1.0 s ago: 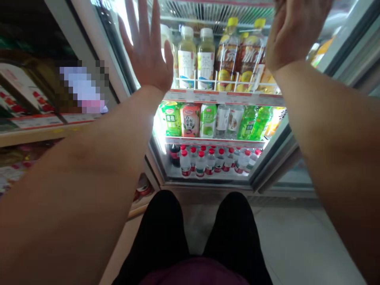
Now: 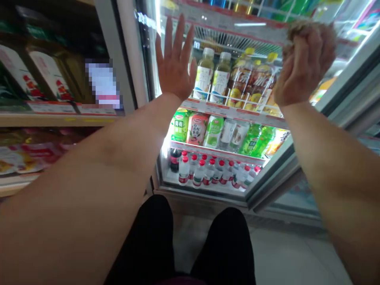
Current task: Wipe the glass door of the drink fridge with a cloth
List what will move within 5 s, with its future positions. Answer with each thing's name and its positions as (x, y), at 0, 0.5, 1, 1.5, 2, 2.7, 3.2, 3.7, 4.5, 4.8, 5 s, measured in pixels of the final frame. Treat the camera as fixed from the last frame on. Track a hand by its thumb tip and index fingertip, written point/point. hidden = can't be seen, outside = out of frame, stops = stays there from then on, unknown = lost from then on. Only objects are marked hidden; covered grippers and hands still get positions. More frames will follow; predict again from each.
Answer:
crumpled beige cloth: (306, 36) (267, 81) (244, 61) (223, 67) (241, 62) (313, 45) (327, 54) (324, 70) (331, 99) (324, 110) (309, 129)
right hand: (298, 52)/(300, 31) (257, 98)/(249, 83) (241, 81)/(229, 67) (214, 90)/(201, 77) (237, 75)/(228, 61) (309, 50)/(306, 37) (316, 66)/(315, 52) (312, 79)/(312, 65) (319, 105)/(324, 92) (309, 118)/(317, 105) (290, 135)/(300, 123)

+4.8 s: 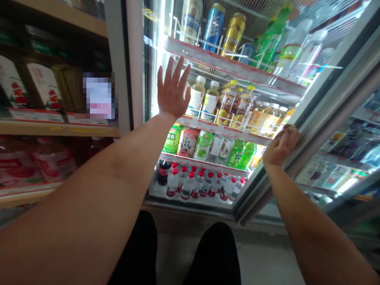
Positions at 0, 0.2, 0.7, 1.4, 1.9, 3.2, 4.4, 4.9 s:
crumpled beige cloth: (290, 132) (281, 146) (261, 162) (252, 137) (225, 136) (219, 150) (247, 163) (254, 162)
left hand: (192, 90)/(191, 66) (192, 90)/(191, 66) (191, 90)/(191, 67) (178, 130)/(181, 113) (178, 132)/(179, 118) (184, 133)/(177, 117) stops
right hand: (280, 138)/(285, 128) (268, 151)/(275, 142) (253, 168)/(255, 157) (244, 145)/(245, 133) (220, 147)/(217, 135) (216, 158)/(210, 147) (242, 168)/(244, 158) (247, 167)/(253, 157)

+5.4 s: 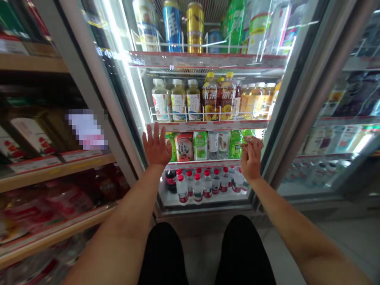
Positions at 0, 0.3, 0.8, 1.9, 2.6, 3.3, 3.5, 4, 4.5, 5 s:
crumpled beige cloth: (252, 143) (225, 147) (194, 147) (185, 165) (226, 145) (253, 146) (263, 143) (264, 148) (226, 150) (195, 153)
right hand: (244, 152)/(248, 140) (222, 155)/(219, 145) (196, 157)/(187, 149) (187, 172)/(180, 168) (227, 155)/(223, 145) (247, 154)/(251, 142) (255, 150)/(259, 139) (260, 150)/(265, 140) (224, 156)/(223, 146) (198, 162)/(187, 156)

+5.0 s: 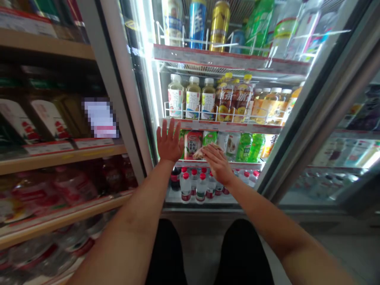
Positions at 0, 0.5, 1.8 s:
crumpled beige cloth: (206, 152) (187, 157) (221, 153)
right hand: (209, 161)/(199, 154) (188, 169)/(180, 165) (222, 162)/(213, 154)

